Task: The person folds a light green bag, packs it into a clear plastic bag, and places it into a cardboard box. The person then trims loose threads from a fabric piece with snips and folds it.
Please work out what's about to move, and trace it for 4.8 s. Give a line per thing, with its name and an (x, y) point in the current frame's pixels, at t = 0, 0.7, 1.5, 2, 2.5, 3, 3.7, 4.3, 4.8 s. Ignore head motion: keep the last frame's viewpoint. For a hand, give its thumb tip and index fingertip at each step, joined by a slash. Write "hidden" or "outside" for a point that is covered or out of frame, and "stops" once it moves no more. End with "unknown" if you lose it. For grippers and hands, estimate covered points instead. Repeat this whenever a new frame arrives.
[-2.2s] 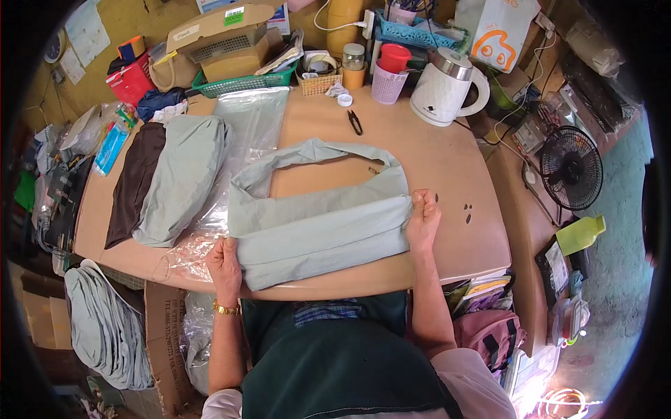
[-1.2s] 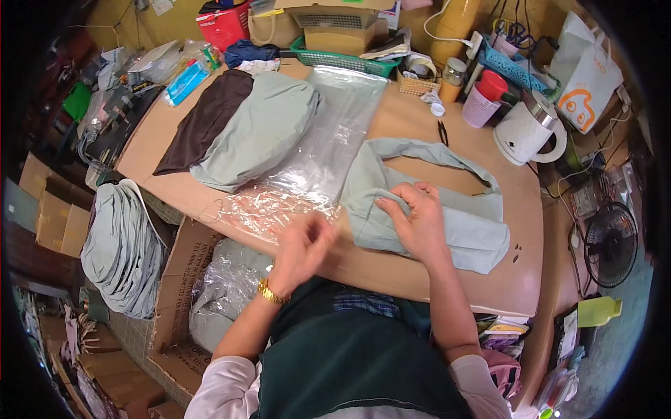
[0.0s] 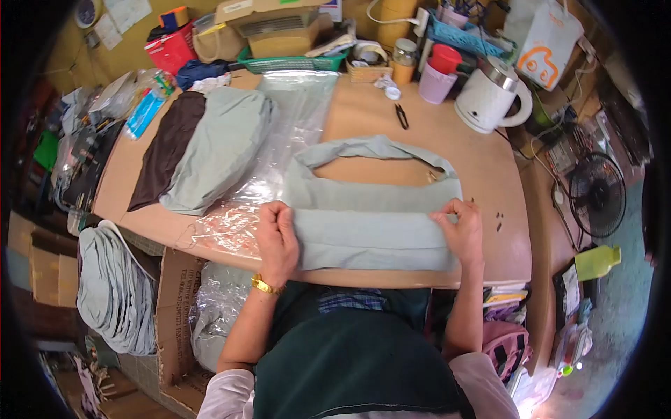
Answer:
light green fabric shoulder bag: (372, 218) (386, 216) (391, 212) (413, 226) (387, 216) (382, 214) (375, 225) (378, 219) (379, 217)
left hand: (289, 208)/(289, 211) (306, 203)/(298, 192) (467, 239)/(457, 230) (432, 216)/(428, 177) (295, 241)/(297, 237) (309, 262)/(312, 226) (350, 241)/(324, 203) (304, 143)/(327, 149) (286, 162)/(310, 158)
right hand: (430, 212)/(445, 207) (481, 240)/(499, 231) (410, 289)/(431, 257) (446, 271)/(468, 238) (452, 250)/(454, 251) (450, 261)/(452, 243) (401, 246)/(425, 211) (458, 161)/(415, 159) (479, 170)/(442, 156)

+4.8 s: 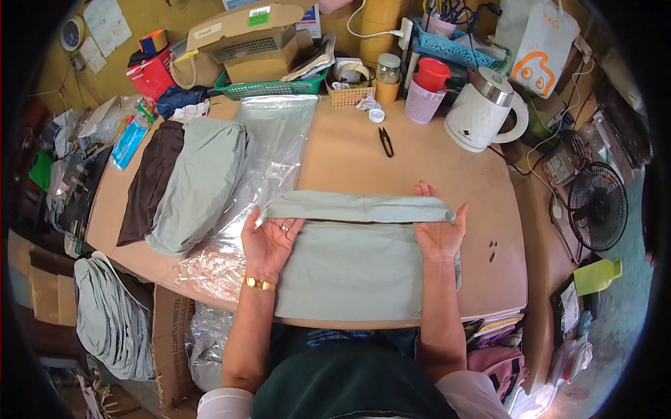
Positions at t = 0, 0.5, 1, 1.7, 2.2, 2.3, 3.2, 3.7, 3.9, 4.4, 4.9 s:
light green fabric shoulder bag: (359, 262) (349, 260) (348, 271) (357, 271) (354, 275) (353, 275) (367, 279) (370, 278) (374, 280) (370, 267) (368, 267)
left hand: (259, 208)/(285, 199) (381, 301)/(382, 259) (387, 320)/(396, 285) (434, 198)/(422, 202) (437, 221)/(437, 214) (434, 206)/(432, 203) (360, 319)/(353, 277) (358, 329)/(357, 286) (356, 327)/(354, 283) (328, 301)/(307, 263) (185, 285)/(179, 277)
right hand: (469, 203)/(430, 188) (368, 289)/(386, 247) (431, 296)/(447, 274) unknown

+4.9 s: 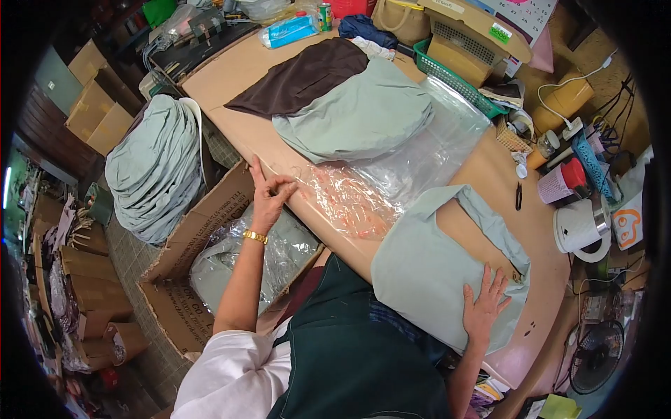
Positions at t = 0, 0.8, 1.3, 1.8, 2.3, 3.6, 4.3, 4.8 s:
light green fabric shoulder bag: (446, 278) (446, 278) (452, 275) (470, 267) (489, 282) (472, 267) (482, 282) (481, 280)
left hand: (293, 188)/(288, 176) (425, 278)/(444, 236) (385, 297)/(418, 277) (392, 265)/(396, 265) (475, 276)/(470, 244) (429, 174)/(450, 172) (460, 304)/(476, 271) (461, 313)/(475, 277)
right hand: (467, 287)/(489, 266) (465, 290)/(491, 267) (483, 342)/(500, 326) (492, 333)/(496, 332) (543, 291)/(519, 273) (537, 281)/(537, 267) (518, 302)/(539, 295) (490, 299)/(516, 285)

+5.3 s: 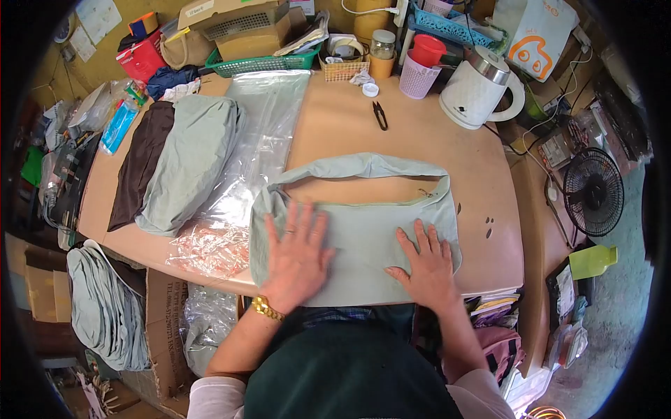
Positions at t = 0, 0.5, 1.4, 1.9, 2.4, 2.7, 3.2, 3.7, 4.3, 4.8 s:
light green fabric shoulder bag: (356, 241) (348, 233) (354, 233) (359, 216) (373, 211) stops
clear plastic bag: (250, 170) (250, 170) (250, 170) (250, 170) (250, 173) (237, 173) (244, 173) (241, 171) (251, 159) (239, 188)
left hand: (334, 252)/(326, 213) (356, 254)/(338, 208) (303, 296)/(314, 263) (281, 266)/(286, 263) (193, 249)/(188, 244) (171, 251)/(168, 246) (223, 206)/(214, 187) (193, 175)/(195, 177) (196, 227)/(193, 212) (179, 267)/(188, 255)
right hand: (392, 269)/(405, 233) (361, 239)/(361, 202) (377, 282)/(365, 243) (434, 279)/(435, 265) (342, 260)/(342, 236) (189, 216)/(187, 208) (212, 310)/(206, 307) (211, 251)/(203, 236) (205, 220)/(209, 181) (200, 244)/(199, 225)

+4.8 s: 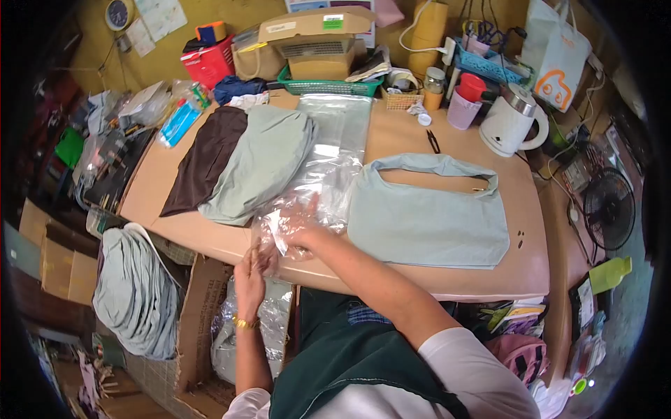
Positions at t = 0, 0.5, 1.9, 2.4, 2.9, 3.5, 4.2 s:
clear plastic bag: (312, 191) (156, 358) (372, 287) (368, 294) (379, 284) (379, 288) (369, 288)
left hand: (255, 250)/(263, 241) (93, 409)/(83, 405) (388, 255)/(384, 250) (390, 240)/(402, 259) (388, 245)/(382, 253) (391, 248)/(388, 258) (346, 225)/(351, 244)
right hand: (276, 234)/(273, 218) (250, 265)/(254, 253) (395, 266)/(401, 257) (383, 261)/(391, 267) (411, 248)/(414, 258) (405, 269)/(405, 270) (448, 343)/(443, 325)

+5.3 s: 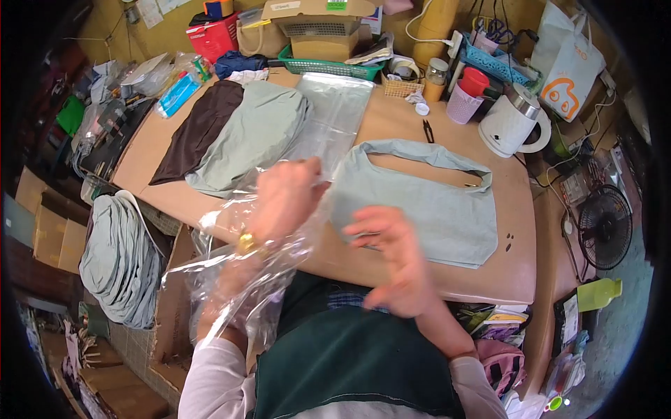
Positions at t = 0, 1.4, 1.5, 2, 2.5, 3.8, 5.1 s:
clear plastic bag: (252, 262) (335, 257) (336, 256) (387, 269) (344, 246) (369, 251) (343, 121)
left hand: (322, 180)/(308, 174) (274, 205)/(283, 202) (250, 201)/(273, 206) (305, 274)/(314, 268) (276, 202)/(296, 200) (265, 194)/(286, 197) (357, 218)/(344, 206)
right hand: (363, 298)/(363, 228) (477, 256)/(463, 267) (435, 279)/(429, 282) (502, 253)/(496, 257) (439, 283)/(430, 285) (471, 246)/(465, 257) (444, 244)/(461, 218)

